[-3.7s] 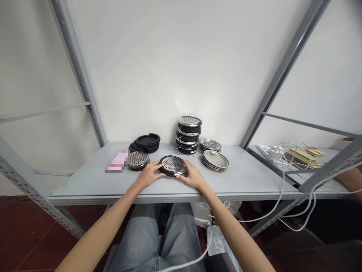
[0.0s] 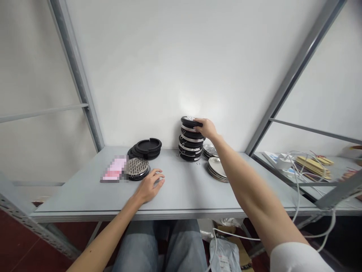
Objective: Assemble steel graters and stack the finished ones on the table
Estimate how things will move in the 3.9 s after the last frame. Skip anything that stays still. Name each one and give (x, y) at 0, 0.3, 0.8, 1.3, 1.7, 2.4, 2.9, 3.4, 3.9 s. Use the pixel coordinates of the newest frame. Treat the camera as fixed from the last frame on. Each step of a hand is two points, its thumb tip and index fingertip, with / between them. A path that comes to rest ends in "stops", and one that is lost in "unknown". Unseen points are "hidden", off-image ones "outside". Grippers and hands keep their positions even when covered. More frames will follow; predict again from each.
round steel base tray: (217, 166) (217, 166) (217, 166) (217, 166) (217, 166) (217, 166) (217, 166) (224, 165) (184, 169)
right hand: (195, 127)/(192, 120) (194, 128)/(193, 122) (196, 129)/(194, 123) (194, 158)/(189, 154) (181, 179)/(179, 175) (184, 179)/(181, 177) (190, 173)/(186, 172) (217, 170)/(213, 170) (187, 178)/(182, 179)

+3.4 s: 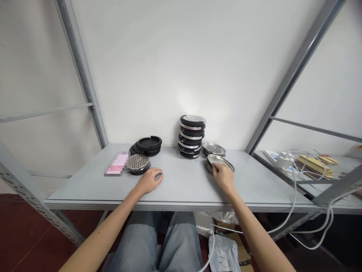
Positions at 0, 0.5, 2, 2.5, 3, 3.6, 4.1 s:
round steel base tray: (221, 162) (182, 165) (173, 168) (171, 171) (173, 173) stops
flat toothed steel disc: (138, 162) (138, 162) (141, 160) (141, 157) (174, 166) (177, 165) (174, 170)
left hand: (162, 176)/(164, 175) (162, 176)/(165, 173) (149, 165)/(137, 150) (151, 162)/(140, 148) (178, 179)/(176, 156) (171, 182)/(169, 160) (169, 183)/(167, 166)
right hand: (214, 166)/(210, 166) (185, 173)/(180, 174) (185, 171)/(183, 168) (186, 169)/(184, 165) (185, 168)/(182, 167) (188, 170)/(185, 167) (187, 173)/(183, 165)

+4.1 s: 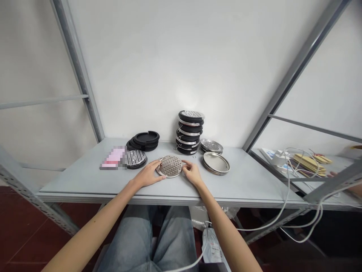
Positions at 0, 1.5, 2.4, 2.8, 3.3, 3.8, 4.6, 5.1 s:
left hand: (165, 178)/(164, 161) (165, 177)/(163, 169) (165, 178)/(163, 171) (165, 178)/(164, 170) (165, 178)/(161, 172) (165, 177)/(164, 166) stops
right hand: (184, 168)/(180, 161) (178, 168)/(179, 161) (177, 169)/(177, 164) (178, 168)/(177, 166) (174, 172)/(176, 165) (177, 168)/(178, 164) stops

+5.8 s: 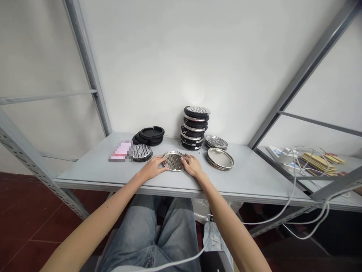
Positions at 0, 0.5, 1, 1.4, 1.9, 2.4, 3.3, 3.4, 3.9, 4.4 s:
left hand: (169, 169)/(168, 159) (168, 167)/(168, 156) (166, 165)/(167, 158) (165, 165)/(167, 157) (165, 165)/(167, 156) (164, 164)/(166, 156) (163, 164)/(166, 159) (163, 164)/(166, 159) (163, 163)/(166, 158) (165, 150)/(167, 147)

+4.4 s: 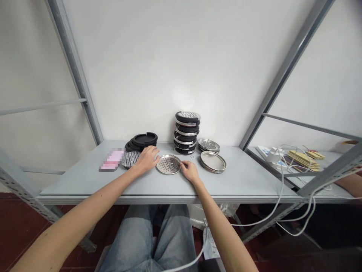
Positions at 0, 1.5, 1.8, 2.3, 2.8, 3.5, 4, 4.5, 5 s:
perforated steel grater lid: (209, 144) (208, 144) (208, 145) (209, 138) (187, 150) (169, 162) (168, 160) (168, 162) (167, 163)
left hand: (158, 156)/(160, 153) (163, 170)/(162, 161) (163, 170)/(163, 161) (163, 170)/(162, 161) (164, 171)/(162, 159) (167, 181)/(163, 158) (167, 174)/(157, 153) unknown
right hand: (180, 163)/(178, 164) (198, 152)/(201, 150) (198, 153)/(201, 151) (207, 144)/(205, 140) (194, 143)/(190, 137) (180, 158)/(180, 154) (178, 155)/(179, 151) (175, 159)/(176, 154) (174, 160)/(176, 155)

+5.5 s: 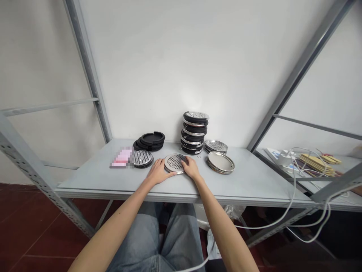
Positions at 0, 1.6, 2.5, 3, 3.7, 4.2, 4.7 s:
round steel base tray: (176, 166) (175, 166) (175, 159) (176, 160) (173, 163) (174, 163) (178, 160)
perforated steel grater lid: (176, 162) (175, 161) (175, 153) (175, 155) (173, 158) (174, 159) (178, 156)
left hand: (176, 174)/(169, 160) (176, 171)/(168, 163) (162, 159)/(164, 154) (168, 164)/(165, 153) (164, 164)/(168, 158) (167, 166)/(170, 160) (171, 168)/(170, 157)

